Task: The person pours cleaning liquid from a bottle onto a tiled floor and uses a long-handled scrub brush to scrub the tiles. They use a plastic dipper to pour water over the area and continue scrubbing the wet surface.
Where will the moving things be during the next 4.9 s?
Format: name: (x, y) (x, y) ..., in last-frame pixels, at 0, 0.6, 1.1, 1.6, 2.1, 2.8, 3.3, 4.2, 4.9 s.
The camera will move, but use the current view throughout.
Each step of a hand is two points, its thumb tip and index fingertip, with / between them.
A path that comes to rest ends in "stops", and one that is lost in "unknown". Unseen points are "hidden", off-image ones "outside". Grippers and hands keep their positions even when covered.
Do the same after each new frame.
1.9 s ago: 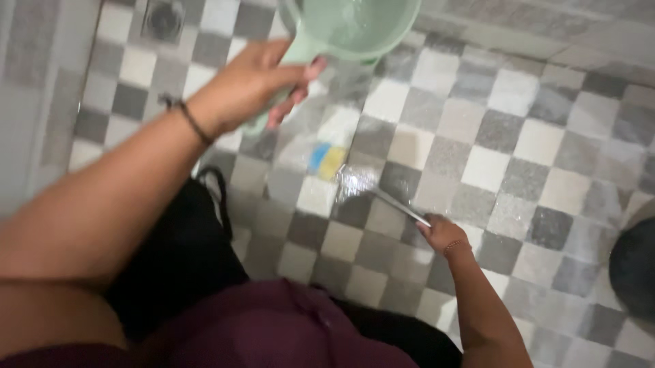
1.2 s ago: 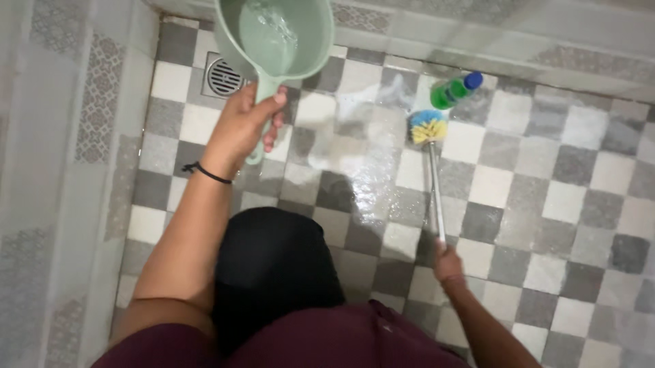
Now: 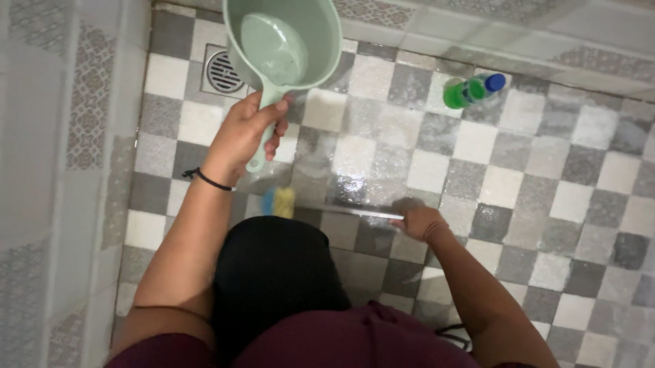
pale green plastic dipper: (280, 53) (283, 53) (316, 57) (370, 88) (446, 115) (434, 112) (425, 99) (441, 99) (445, 105)
long-handled blue and yellow scrub brush: (346, 211) (366, 183) (365, 218) (481, 183) (495, 155) (568, 115) (570, 141) (548, 152) (609, 124)
left hand: (284, 102)/(290, 103) (286, 106)/(292, 106) (313, 110)/(315, 113) (351, 123)/(354, 132) (435, 161)/(431, 159) (432, 153)/(419, 151) (427, 147)/(417, 150) (436, 142)/(424, 144) (440, 149)/(429, 148)
right hand: (390, 218)/(396, 202) (411, 204)/(418, 194) (412, 221)/(418, 207) (533, 218)/(543, 220) (529, 206)/(519, 210) (582, 170)/(573, 179) (552, 188)/(552, 183) (578, 204)/(576, 207) (604, 170)/(602, 180)

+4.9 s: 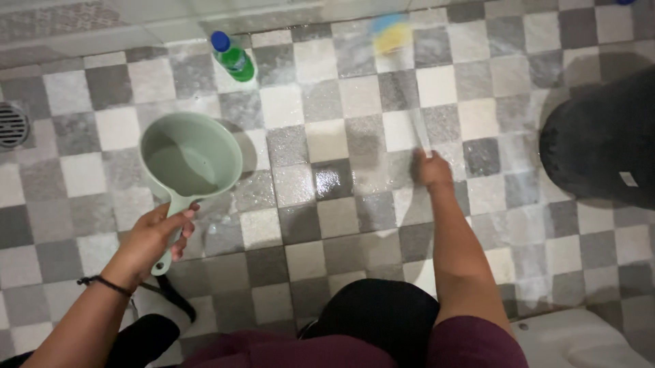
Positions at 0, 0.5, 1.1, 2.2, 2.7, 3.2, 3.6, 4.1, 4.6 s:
long-handled blue and yellow scrub brush: (411, 105) (320, 151) (317, 183) (331, 163) (431, 139) (465, 141) (318, 178) (316, 162) (368, 125)
right hand: (419, 150)/(428, 155) (367, 180)/(374, 174) (368, 201)/(375, 194) (363, 196)/(372, 196) (414, 176)/(416, 187) (435, 165)/(436, 183) (358, 198)/(368, 192) (359, 192)/(370, 191) (374, 168)/(377, 181)

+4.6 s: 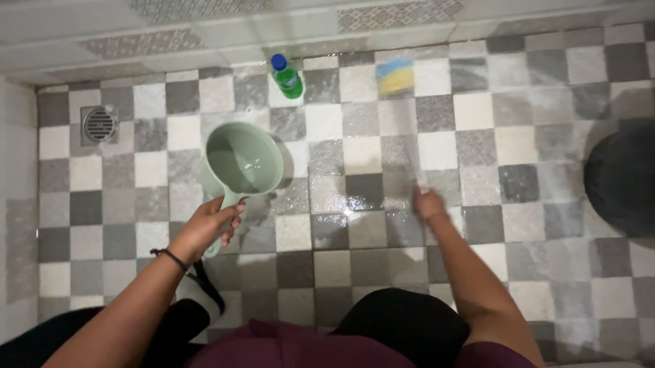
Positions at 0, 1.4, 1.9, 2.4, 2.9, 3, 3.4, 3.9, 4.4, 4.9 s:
pale green plastic dipper: (242, 169) (253, 160) (243, 176) (185, 181) (120, 178) (103, 186) (107, 178) (81, 165) (51, 154) (47, 151)
long-handled blue and yellow scrub brush: (410, 143) (366, 188) (385, 149) (428, 145) (355, 169) (327, 222) (276, 179) (287, 176) (277, 141) (269, 158)
left hand: (241, 209)/(246, 208) (243, 201)/(250, 199) (239, 216)/(242, 214) (191, 219)/(192, 225) (113, 215)/(126, 221) (98, 223)/(108, 228) (96, 210)/(107, 215) (80, 206)/(88, 209) (67, 197)/(74, 197) (64, 193)/(72, 194)
right hand: (414, 185)/(415, 199) (407, 219)/(415, 221) (401, 188)/(410, 198) (415, 187)/(407, 190) (380, 199)/(391, 203) (368, 212)/(379, 202) (314, 187)/(332, 182) (273, 219)/(277, 223) (274, 181)/(277, 199) (271, 202)/(284, 214)

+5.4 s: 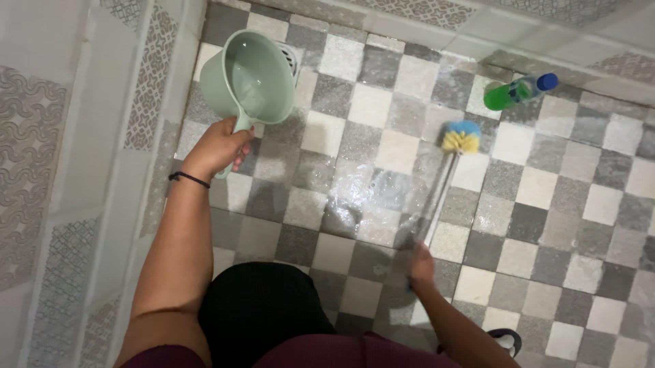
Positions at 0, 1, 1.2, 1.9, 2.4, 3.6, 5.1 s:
pale green plastic dipper: (251, 85) (244, 86) (249, 87) (279, 88) (205, 131) (240, 110) (229, 112)
long-handled blue and yellow scrub brush: (440, 200) (401, 147) (377, 208) (374, 181) (316, 213) (406, 214) (367, 159)
left hand: (251, 135)/(253, 135) (248, 134)/(245, 139) (248, 136)/(250, 136) (272, 135)/(277, 135) (212, 161)/(228, 159) (245, 167)/(252, 156) (239, 169)/(244, 154)
right hand: (419, 240)/(413, 242) (396, 193)/(396, 202) (410, 250)/(417, 254) (395, 223)/(400, 230) (363, 223)/(370, 211) (432, 255)/(441, 254) (374, 202)/(384, 205)

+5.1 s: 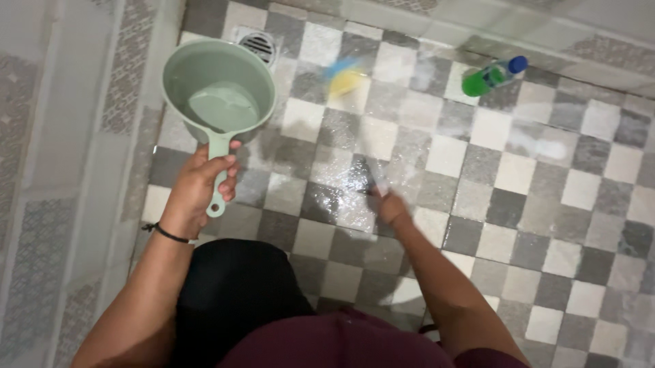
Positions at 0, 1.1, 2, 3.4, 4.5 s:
pale green plastic dipper: (219, 101) (221, 96) (192, 114) (225, 121) (235, 130)
long-handled blue and yellow scrub brush: (367, 147) (424, 125) (313, 174) (391, 69) (368, 59)
left hand: (231, 160)/(237, 145) (232, 155)/(237, 141) (231, 171)/(226, 156) (266, 171)/(259, 156) (273, 176)/(266, 164)
right hand: (375, 191)/(385, 194) (408, 164)/(413, 175) (366, 165)/(367, 153) (416, 103)/(425, 105) (379, 94)/(378, 111)

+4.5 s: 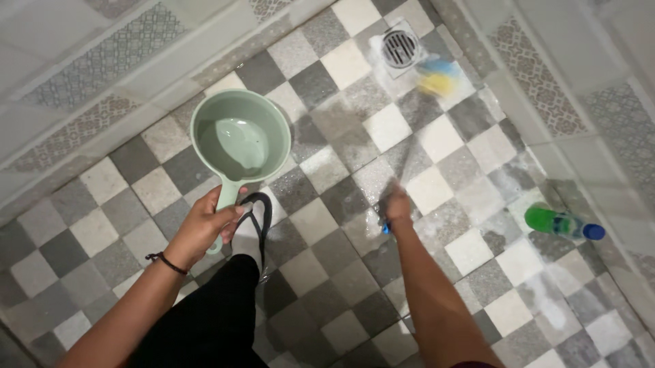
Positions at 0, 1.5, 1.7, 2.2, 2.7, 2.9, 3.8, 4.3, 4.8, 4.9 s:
pale green plastic dipper: (239, 147) (242, 144) (241, 144) (243, 141) (243, 141) (249, 140) (255, 103) (256, 111) (252, 112) (250, 108)
long-handled blue and yellow scrub brush: (411, 147) (394, 149) (403, 147) (460, 161) (431, 174) (411, 195) (394, 318) (347, 219) (325, 179) (346, 198)
left hand: (240, 209)/(246, 191) (239, 211)/(246, 193) (239, 209)/(245, 190) (239, 206)/(245, 187) (237, 204)/(245, 186) (234, 199)/(243, 184) (225, 153)/(241, 141) (224, 159)/(238, 148) stops
right hand: (398, 182)/(390, 193) (401, 188)/(412, 189) (399, 190)/(405, 204) (439, 205)/(442, 217) (430, 215)/(438, 218) (409, 240)/(418, 243) (363, 352)/(368, 358) (325, 266)/(327, 266) (321, 231)/(314, 240) (330, 242)/(329, 246)

